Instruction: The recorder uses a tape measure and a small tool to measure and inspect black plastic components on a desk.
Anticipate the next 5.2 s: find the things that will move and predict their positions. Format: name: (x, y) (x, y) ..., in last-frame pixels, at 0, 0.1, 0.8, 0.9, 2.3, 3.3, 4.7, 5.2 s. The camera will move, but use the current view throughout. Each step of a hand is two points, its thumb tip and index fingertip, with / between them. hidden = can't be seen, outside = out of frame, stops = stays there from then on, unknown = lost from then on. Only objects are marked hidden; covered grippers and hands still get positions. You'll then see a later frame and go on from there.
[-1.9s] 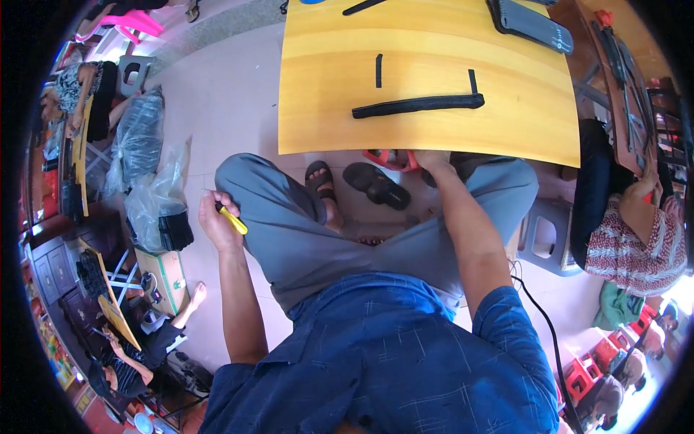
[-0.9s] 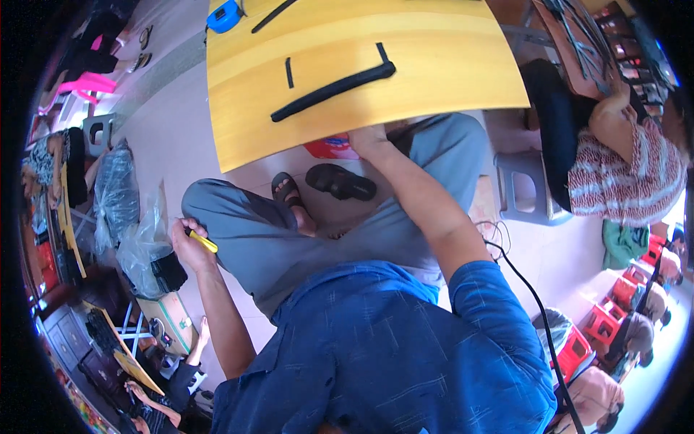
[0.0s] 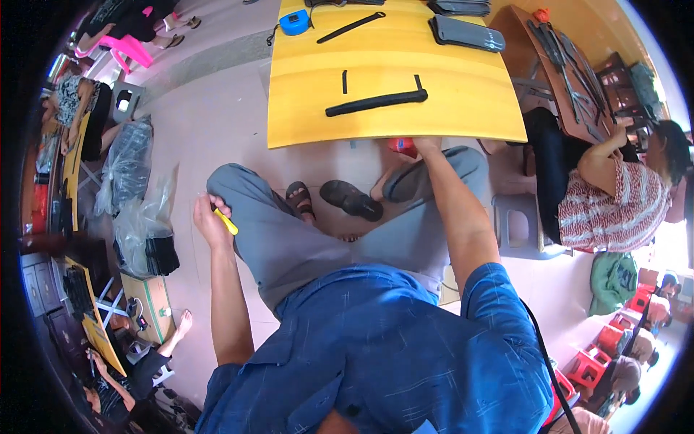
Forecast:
small yellow-handled tool: (226, 221) (226, 220) (226, 223) (226, 222) hidden hidden (331, 137) (331, 137)
bundle of black straps: (377, 102) (377, 102) (377, 102) (377, 102) (377, 102) (361, 121) stops
left hand: (202, 193)/(211, 200) (203, 192)/(212, 199) (201, 196)/(213, 203) (201, 196)/(214, 204) (258, 201)/(259, 189) (324, 142)/(323, 126) (329, 143)/(333, 133) (328, 141)/(334, 132)
right hand: (410, 121)/(416, 111) (409, 116)/(416, 106) (374, 135)/(377, 126) (373, 136)/(376, 127) (352, 122)/(352, 122) (350, 123)/(347, 113) stops

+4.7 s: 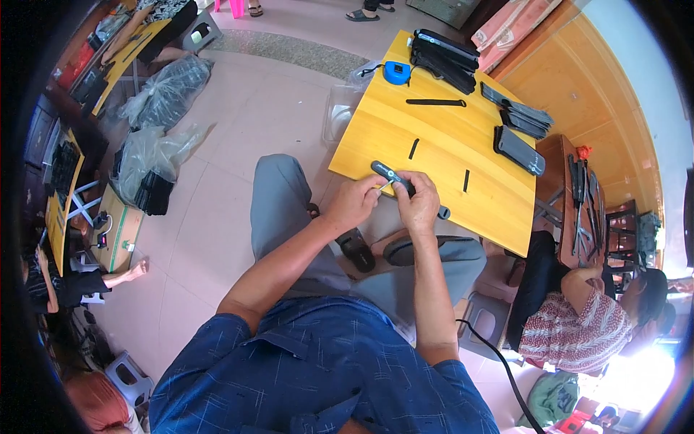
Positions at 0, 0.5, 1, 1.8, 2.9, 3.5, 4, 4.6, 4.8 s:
left hand: (376, 192)/(382, 185) (376, 190)/(384, 184) (377, 190)/(385, 185) (379, 191)/(380, 166) (373, 192)/(365, 167) (366, 177)/(368, 165) (373, 184)/(375, 175) stops

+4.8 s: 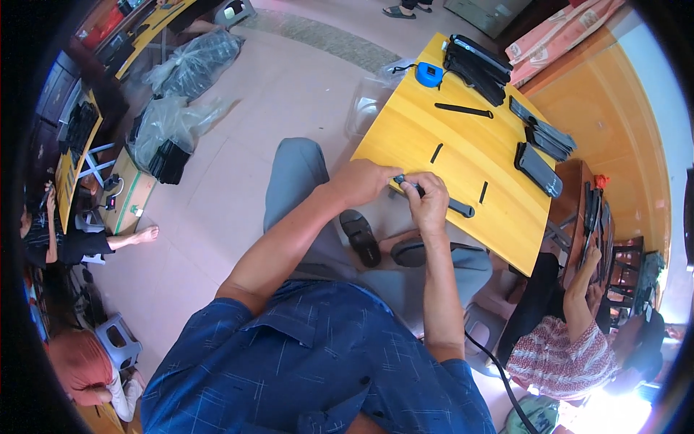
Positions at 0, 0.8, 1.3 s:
bundle of black straps: (423, 191) (454, 203) (456, 205)
left hand: (387, 180)/(397, 172) (395, 210)/(406, 208) (404, 238)/(405, 225)
right hand: (405, 185)/(409, 182) (407, 214)/(404, 217) (419, 227)/(413, 231)

